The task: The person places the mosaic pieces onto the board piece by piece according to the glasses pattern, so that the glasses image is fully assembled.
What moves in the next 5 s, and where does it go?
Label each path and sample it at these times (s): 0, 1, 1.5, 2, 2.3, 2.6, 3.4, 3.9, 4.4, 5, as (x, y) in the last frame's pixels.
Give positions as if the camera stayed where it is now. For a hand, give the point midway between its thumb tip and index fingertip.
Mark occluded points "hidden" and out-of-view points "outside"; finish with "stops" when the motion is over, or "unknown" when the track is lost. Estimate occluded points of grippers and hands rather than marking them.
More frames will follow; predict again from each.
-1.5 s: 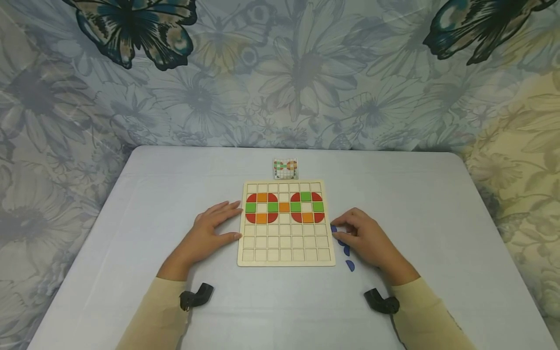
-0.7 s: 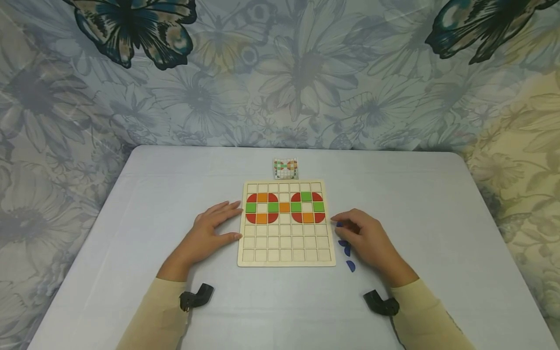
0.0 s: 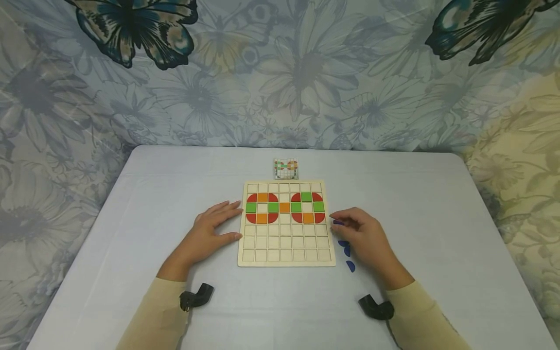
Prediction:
blue semicircle mosaic piece: (337, 222) (285, 231) (271, 231) (258, 230) (252, 229) stops
right hand: (342, 224) (290, 236) unknown

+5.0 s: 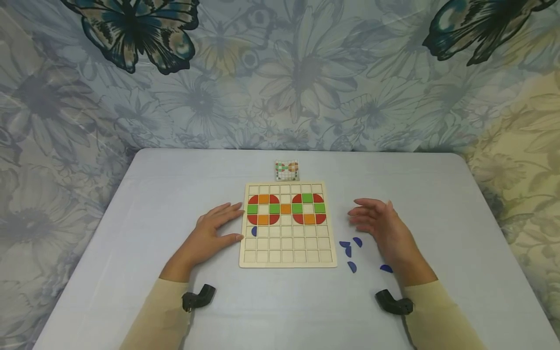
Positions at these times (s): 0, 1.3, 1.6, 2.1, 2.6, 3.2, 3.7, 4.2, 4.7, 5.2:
blue semicircle mosaic piece: (358, 241) (354, 240) (357, 240) (362, 241) (363, 238) (361, 236) (361, 236) (363, 230) (353, 232) (348, 233)
right hand: (375, 202) (364, 242) (364, 243) (370, 244) (375, 241) (372, 239) (370, 238) (370, 231) (364, 232) (356, 237)

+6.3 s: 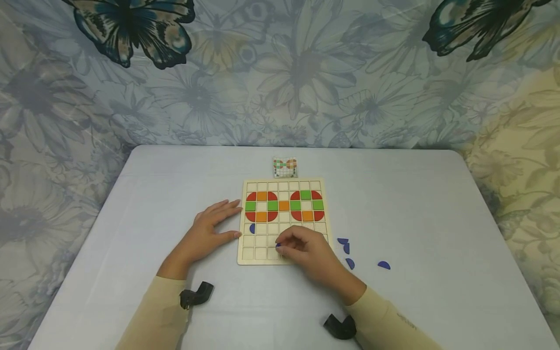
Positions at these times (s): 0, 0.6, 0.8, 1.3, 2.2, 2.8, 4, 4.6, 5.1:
blue semicircle mosaic piece: (278, 245) (250, 242) stops
right hand: (284, 249) (256, 240) (256, 241) (256, 242) (258, 231) (297, 213) (375, 207) (351, 233) (354, 235)

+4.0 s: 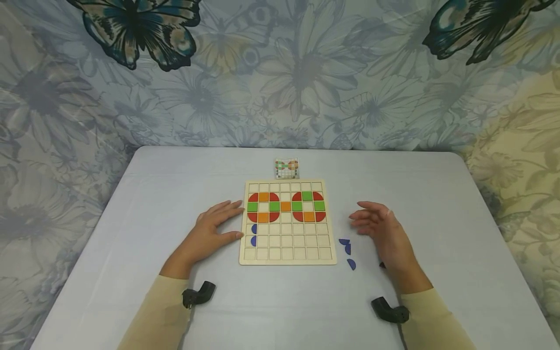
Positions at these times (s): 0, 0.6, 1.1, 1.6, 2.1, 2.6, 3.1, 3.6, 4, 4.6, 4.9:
blue semicircle mosaic piece: (344, 241) (343, 239) (346, 233) (345, 231) (347, 230) (349, 224) (342, 228) (333, 234) (316, 242) (280, 247) (265, 251)
right hand: (376, 207) (352, 234) (355, 235) (355, 236) (356, 234) (359, 229) (350, 232) (338, 239) (321, 246) (286, 253) (273, 255)

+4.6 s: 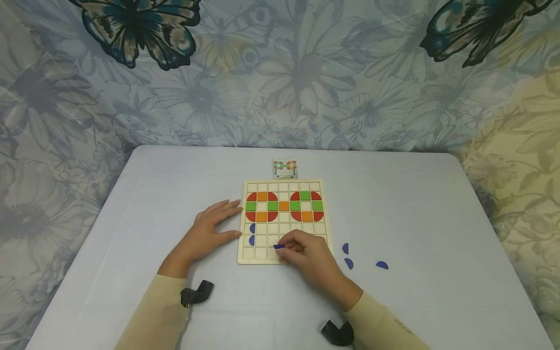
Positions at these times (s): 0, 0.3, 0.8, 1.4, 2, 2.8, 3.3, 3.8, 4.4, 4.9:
blue semicircle mosaic piece: (279, 246) (264, 250) stops
right hand: (285, 252) (272, 254) (267, 257) stops

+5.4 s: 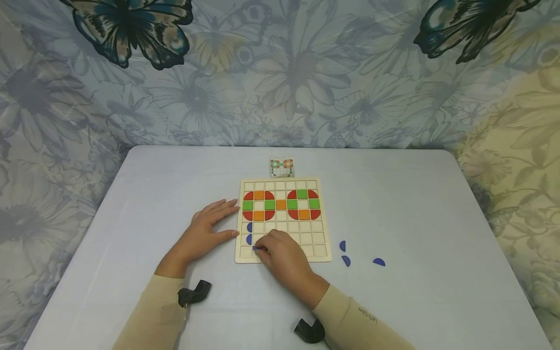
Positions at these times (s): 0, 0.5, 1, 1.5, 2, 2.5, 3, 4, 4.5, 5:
right hand: (263, 252) (264, 253) (265, 253) (262, 252) (273, 231) (299, 212) (351, 201) (354, 227) (348, 243) (346, 251)

